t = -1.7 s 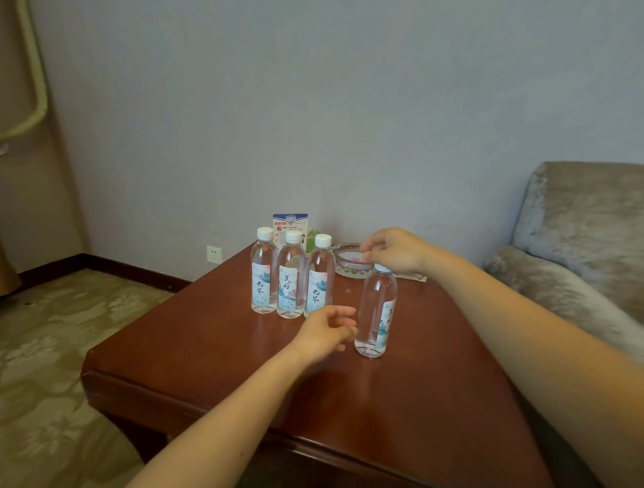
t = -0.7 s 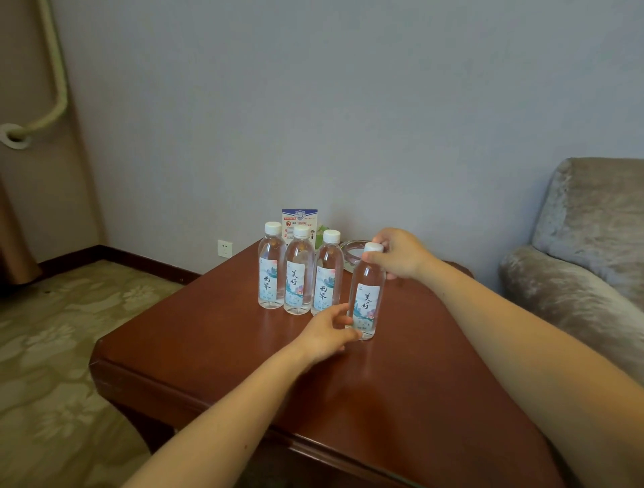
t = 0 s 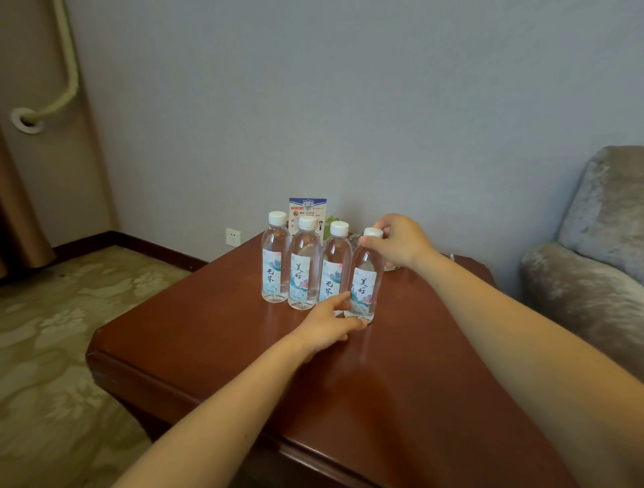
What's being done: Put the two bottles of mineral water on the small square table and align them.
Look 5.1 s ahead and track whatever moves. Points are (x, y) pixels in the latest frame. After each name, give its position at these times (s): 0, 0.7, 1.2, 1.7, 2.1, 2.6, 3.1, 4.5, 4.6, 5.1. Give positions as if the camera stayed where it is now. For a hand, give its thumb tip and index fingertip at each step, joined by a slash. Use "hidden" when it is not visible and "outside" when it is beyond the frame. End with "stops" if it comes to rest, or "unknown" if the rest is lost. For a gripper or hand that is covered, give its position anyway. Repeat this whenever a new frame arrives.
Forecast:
left hand: (364, 320)/(350, 289) (344, 342)/(350, 311) (368, 350)/(359, 314) (482, 243)/(449, 189) unknown
right hand: (358, 239)/(372, 234) (376, 314)/(394, 282) (380, 353)/(394, 316) (542, 237)/(543, 196) unknown

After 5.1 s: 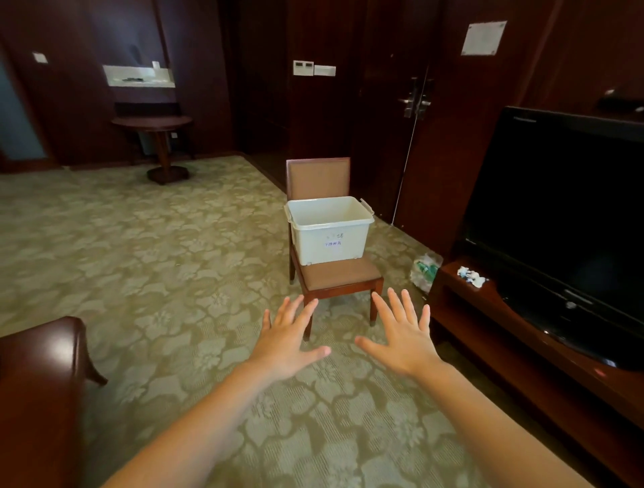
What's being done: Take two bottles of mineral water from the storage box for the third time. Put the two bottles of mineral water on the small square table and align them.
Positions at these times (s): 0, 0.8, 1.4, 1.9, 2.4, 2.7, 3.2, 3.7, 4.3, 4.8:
clear water bottle with white cap: hidden hidden (334, 232) (334, 232) (334, 232) (336, 235) (335, 235) (331, 218) (314, 203) (299, 225)
clear water bottle with white cap: hidden hidden (344, 229) (344, 229) (344, 229) (345, 227) (347, 229) (341, 206) (321, 191) (304, 210)
left hand: (331, 346)/(315, 295) (334, 215)/(327, 195) (341, 195)/(331, 186) (338, 207)/(329, 204) (339, 228)/(329, 227) (340, 229)/(327, 231) (339, 230)/(331, 232) (332, 213)/(325, 216) (316, 197)/(305, 201) (304, 214)/(287, 225)
right hand: (355, 333)/(375, 288) (348, 210)/(360, 192) (353, 190)/(358, 180) (345, 205)/(348, 200) (342, 231)/(345, 233) (339, 226)/(344, 229) (345, 229)/(347, 231) (341, 205)/(337, 213) (323, 191)/(311, 196) (310, 203)/(287, 217)

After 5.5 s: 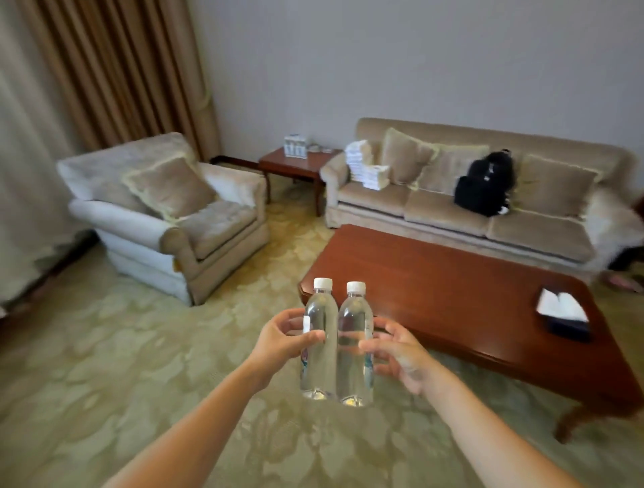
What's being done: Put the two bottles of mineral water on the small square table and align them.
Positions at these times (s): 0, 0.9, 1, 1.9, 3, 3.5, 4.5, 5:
clear water bottle with white cap: (320, 340) (218, 216) (211, 205) (214, 154) (275, 125) (292, 117) (304, 126) (310, 147)
clear water bottle with white cap: (355, 345) (239, 212) (231, 203) (227, 151) (283, 124) (299, 116) (310, 124) (316, 147)
left hand: (325, 335)/(313, 315) (218, 206)/(211, 201) (211, 193)/(206, 190) (213, 143)/(209, 144) (275, 118)/(274, 120) (292, 112)/(290, 111) (304, 122)/(303, 121) (310, 147)/(308, 141)
right hand: (358, 350)/(361, 326) (238, 208)/(243, 205) (229, 199)/(237, 196) (225, 147)/(230, 150) (282, 123)/(287, 123) (299, 116)/(301, 115) (310, 124)/(312, 124) (315, 149)/(318, 146)

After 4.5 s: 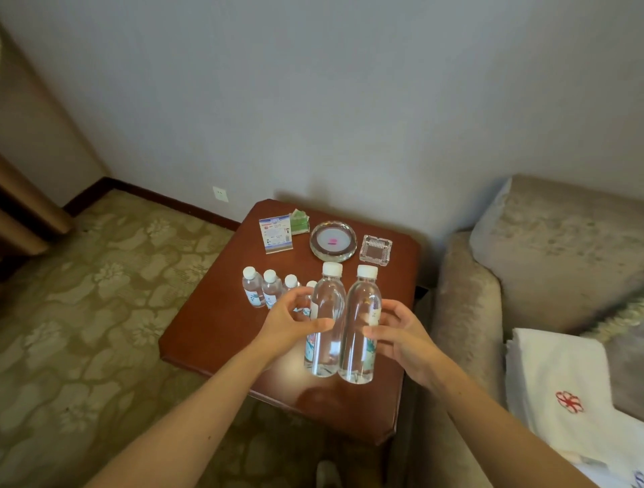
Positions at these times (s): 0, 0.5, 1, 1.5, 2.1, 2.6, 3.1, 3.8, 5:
clear water bottle with white cap: (327, 321) (340, 323) (339, 323) (340, 326) (339, 329) (340, 327) (335, 312) (332, 304) (333, 303)
clear water bottle with white cap: (361, 325) (362, 331) (359, 337) stops
left hand: (332, 324)/(319, 294) (343, 337)/(334, 316) (343, 340)/(333, 320) (345, 343)/(333, 324) (328, 339)/(329, 321) (327, 344)/(329, 324) (327, 336)/(325, 313) (329, 334)/(326, 311) (345, 347)/(348, 333)
right hand: (362, 336)/(368, 308) (362, 342)/(370, 319) (358, 344)/(368, 325) (354, 348)/(367, 328) (337, 324)/(344, 302) (333, 315)/(350, 322) (334, 301)/(341, 291) (331, 293)/(335, 284) (362, 326)/(360, 319)

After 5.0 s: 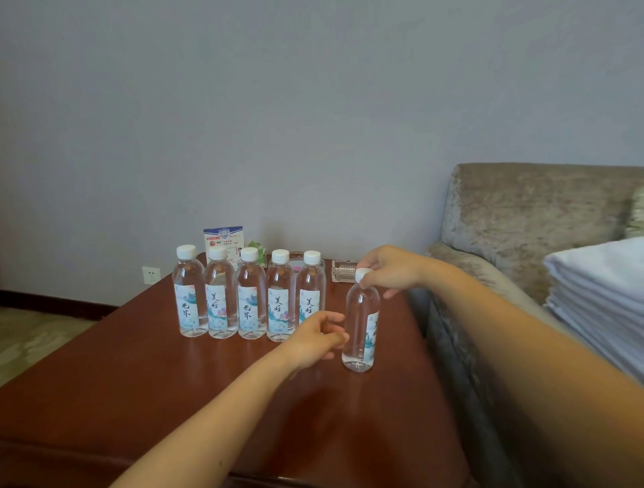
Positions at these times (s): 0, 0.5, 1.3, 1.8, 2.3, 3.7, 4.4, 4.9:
clear water bottle with white cap: (361, 321) (348, 309) (342, 299) (342, 299) (342, 298) (342, 298) (342, 298) hidden
left hand: (344, 334)/(343, 319) (339, 328)/(333, 306) (340, 331)/(331, 309) (339, 333)/(330, 311) (317, 357)/(316, 325) (413, 178)/(374, 149) unknown
right hand: (362, 282)/(356, 281) (346, 271)/(352, 268) (335, 261)/(346, 259) (338, 265)/(346, 254) (334, 346)/(353, 309) (462, 198)/(498, 170) unknown

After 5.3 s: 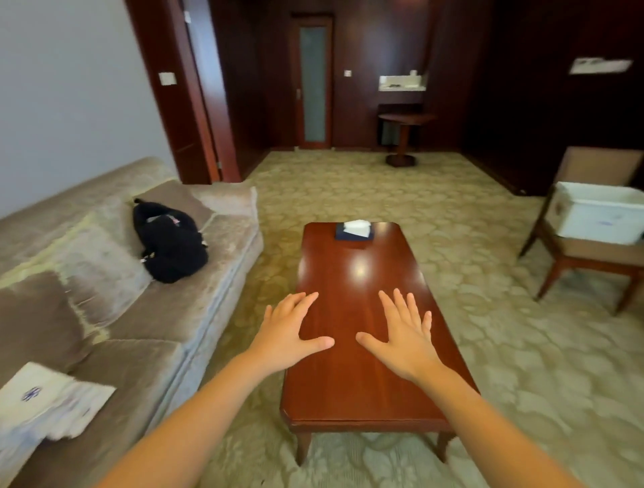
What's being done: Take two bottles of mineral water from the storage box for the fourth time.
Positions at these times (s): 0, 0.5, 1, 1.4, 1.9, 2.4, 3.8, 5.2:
left hand: (334, 337)/(317, 289) (466, 281)/(457, 246) (590, 264)/(590, 235) outside outside outside (634, 171)/(618, 167) (598, 222)/(584, 218)
right hand: (358, 329)/(382, 288) (486, 285)/(517, 260) (615, 268)/outside outside outside outside outside (611, 222)/(608, 222)

